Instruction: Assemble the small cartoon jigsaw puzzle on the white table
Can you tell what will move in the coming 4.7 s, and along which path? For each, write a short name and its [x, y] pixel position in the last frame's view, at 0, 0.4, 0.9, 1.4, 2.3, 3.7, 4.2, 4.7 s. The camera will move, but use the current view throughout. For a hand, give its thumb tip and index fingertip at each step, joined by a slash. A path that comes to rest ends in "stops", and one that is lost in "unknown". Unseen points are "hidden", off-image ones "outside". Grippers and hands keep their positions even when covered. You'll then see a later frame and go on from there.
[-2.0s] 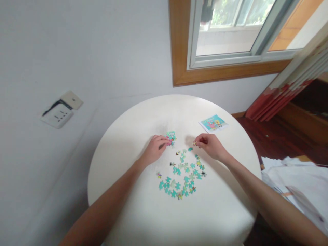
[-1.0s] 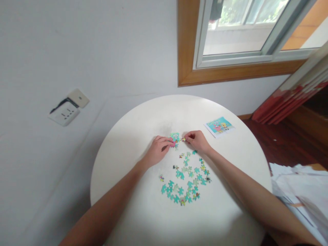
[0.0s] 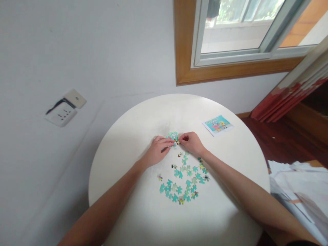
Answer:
yellow and brown puzzle piece: [178, 142] [182, 140] [192, 141] [192, 141] [192, 141] [192, 141] [192, 141] hidden
yellow cartoon face puzzle piece: [180, 154] [180, 154] [180, 154] [180, 154] [180, 154] [179, 157] [185, 129] [179, 138]
right hand: [181, 141]/[179, 143] [185, 139]/[184, 141] [197, 142]/[194, 142] [206, 165]/[203, 169] [207, 166]/[200, 167] [179, 157]/[177, 159] [183, 125]/[183, 125] [179, 137]/[178, 139]

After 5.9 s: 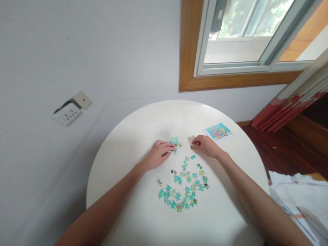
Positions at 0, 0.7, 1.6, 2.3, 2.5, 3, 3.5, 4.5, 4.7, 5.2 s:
yellow and brown puzzle piece: [192, 146] [180, 146] stops
right hand: [195, 146]/[193, 145] [182, 148]/[181, 148] [187, 148]/[178, 149] [188, 148]/[179, 149] [188, 147]/[180, 147] [193, 143]/[187, 142] [194, 143]/[188, 142] [199, 204]/[196, 207] [200, 206]/[197, 210] [203, 206]/[195, 210]

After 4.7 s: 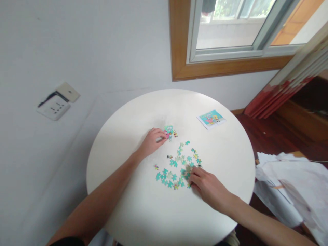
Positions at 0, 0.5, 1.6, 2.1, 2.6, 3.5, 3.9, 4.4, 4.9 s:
brown and pink puzzle piece: [190, 183] [189, 184] [173, 134] [172, 134] [173, 136] hidden hidden hidden hidden
right hand: [193, 184]/[191, 187] [197, 184]/[189, 187] [175, 134]/[174, 137] [175, 134]/[173, 137] [180, 133]/[174, 133] [178, 136]/[170, 134] [189, 129]/[182, 128] [202, 140]/[199, 140] [206, 167]/[198, 169]

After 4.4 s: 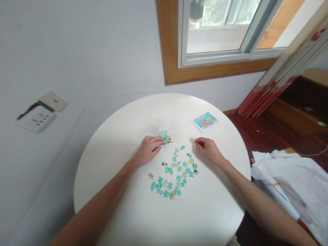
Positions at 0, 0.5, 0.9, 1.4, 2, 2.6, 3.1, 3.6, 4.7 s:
black and teal puzzle piece: [196, 172] [196, 172] [197, 175] [199, 178] [194, 170] [168, 144] stops
left hand: [161, 146]/[166, 143] [161, 146]/[167, 143] [161, 146]/[167, 143] [161, 146]/[166, 144] [161, 146]/[167, 144] [160, 147]/[166, 146] [160, 147]/[166, 146] [161, 146]/[167, 143] [165, 153]/[167, 151]
right hand: [198, 145]/[194, 145] [202, 173]/[194, 175] [201, 176]/[197, 178] [204, 179]/[200, 180] [198, 169]/[195, 172] [169, 143]/[168, 146] [169, 144]/[169, 145] [179, 133]/[179, 136] [180, 135]/[180, 138]

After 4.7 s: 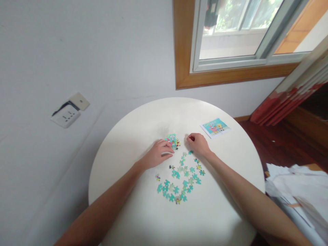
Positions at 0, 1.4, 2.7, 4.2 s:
black and pale green puzzle piece: [172, 167] [173, 150] [176, 147] [176, 147]
left hand: [173, 155]/[175, 154] [173, 150]/[171, 151] [174, 154]/[180, 147] [173, 154]/[178, 152]
right hand: [188, 139]/[188, 142] [174, 150]/[173, 151] [186, 140]/[185, 143] [189, 138]/[187, 142]

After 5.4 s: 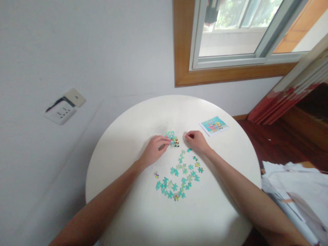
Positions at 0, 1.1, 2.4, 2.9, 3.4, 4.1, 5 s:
yellow and green puzzle piece: [197, 165] [198, 165] [178, 136] stops
teal puzzle piece with dark spot: [195, 159] [195, 159] [195, 159] [195, 159] [196, 161] [191, 143] [180, 140]
left hand: [168, 144]/[172, 144] [168, 144]/[172, 144] [172, 152]/[178, 144] [171, 148]/[176, 140] stops
right hand: [187, 137]/[186, 140] [203, 165]/[199, 167] [180, 134]/[180, 134] [194, 149]/[193, 151] [198, 161]/[196, 162] [194, 142]/[189, 143] [181, 140]/[180, 141]

